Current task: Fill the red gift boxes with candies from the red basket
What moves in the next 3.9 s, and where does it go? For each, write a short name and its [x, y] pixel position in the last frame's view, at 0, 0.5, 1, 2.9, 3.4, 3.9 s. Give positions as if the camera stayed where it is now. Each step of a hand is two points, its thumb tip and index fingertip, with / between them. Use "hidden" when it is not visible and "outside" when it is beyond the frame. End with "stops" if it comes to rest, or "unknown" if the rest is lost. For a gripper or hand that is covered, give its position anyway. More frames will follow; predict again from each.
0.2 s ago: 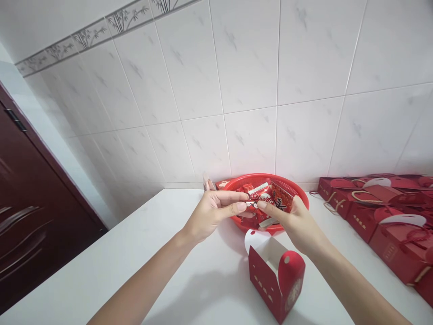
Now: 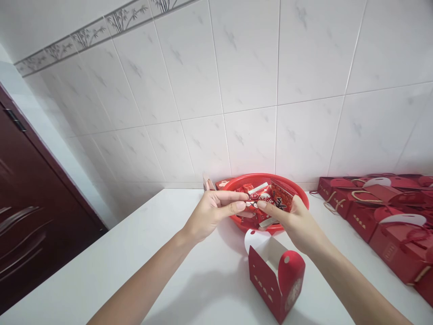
red gift box with gold lettering: [275, 275] [275, 275] [275, 275] [279, 278] [278, 277] [278, 297]
handful of wrapped candies: [261, 200] [263, 200] [264, 199] [273, 269] stops
left hand: [247, 204]/[249, 199] [248, 203]/[249, 199] [253, 206]/[252, 195] [259, 276]/[257, 253] [258, 303]/[251, 262] [265, 277]/[251, 266]
right hand: [257, 198]/[251, 195] [259, 198]/[256, 196] [260, 198]/[259, 197] [275, 254]/[271, 249] [290, 245]/[296, 231] [299, 324]/[266, 261]

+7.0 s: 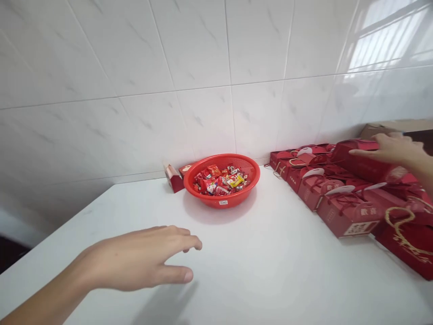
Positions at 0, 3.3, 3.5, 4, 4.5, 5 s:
red gift box with round gold emblem: hidden hidden hidden hidden [168, 185] [218, 218]
red gift box with cartoon print: hidden hidden hidden hidden [142, 220] [169, 215]

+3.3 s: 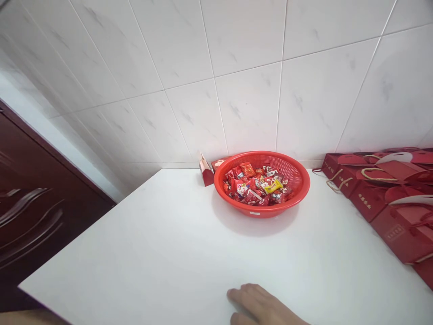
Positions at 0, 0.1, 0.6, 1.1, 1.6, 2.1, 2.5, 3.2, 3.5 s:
red gift box with round gold emblem: hidden hidden hidden [197, 183] [249, 240] [252, 253] [256, 275] [238, 274] [238, 290]
red gift box with cartoon print: hidden hidden hidden [172, 214] [197, 214] stops

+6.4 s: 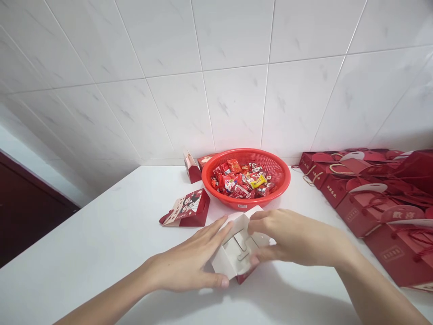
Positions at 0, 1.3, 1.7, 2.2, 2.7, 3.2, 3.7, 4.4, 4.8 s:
red gift box with round gold emblem: [239, 249] [246, 241] stops
handful of wrapped candies: hidden hidden hidden [253, 180] [246, 172] [250, 164] [259, 167] stops
left hand: [230, 289]/[233, 222] [240, 200]/[245, 183] [235, 200]/[246, 193] [245, 189]/[250, 186] [248, 180]/[252, 176] [253, 173]/[253, 163] [248, 165]/[242, 175] [246, 171]/[248, 166] [238, 171]/[241, 160]

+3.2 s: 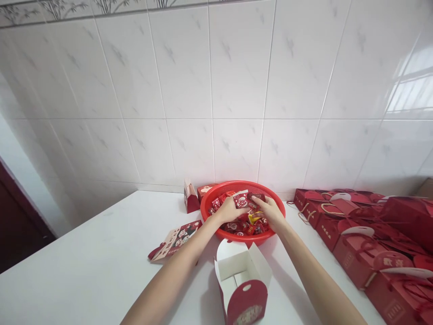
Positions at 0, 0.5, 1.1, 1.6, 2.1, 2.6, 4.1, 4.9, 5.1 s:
handful of wrapped candies: [249, 200] [258, 202] [254, 204] [256, 203] [256, 204] [256, 202] [257, 199] [263, 201] [264, 201]
left hand: [252, 209]/[252, 198] [248, 200]/[241, 210] [246, 205]/[247, 200] [237, 205]/[241, 194] [245, 239]/[253, 222] [248, 226]/[250, 216] [248, 196]/[247, 184] [248, 240]/[261, 227] [250, 241]/[265, 231]
right hand: [250, 197]/[249, 198] [252, 196]/[250, 203] [252, 204]/[253, 203] [254, 202]/[257, 202] [254, 201]/[257, 202] [254, 199]/[258, 200] [256, 196]/[261, 198] [260, 194]/[265, 196] [260, 195]/[265, 194]

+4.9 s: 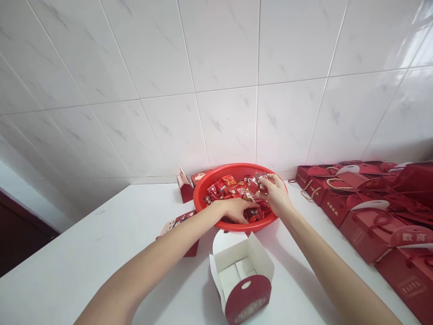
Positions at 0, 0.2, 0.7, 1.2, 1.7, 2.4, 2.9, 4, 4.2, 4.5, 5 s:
left hand: [246, 226]/[261, 211] [249, 227]/[265, 214] [244, 217]/[259, 216] [245, 196]/[250, 184] [245, 184]/[247, 180] [246, 182]/[247, 174] [249, 185]/[246, 173] [252, 188]/[249, 193] [250, 176]/[252, 182] [255, 178]/[254, 179] [258, 185]/[253, 182]

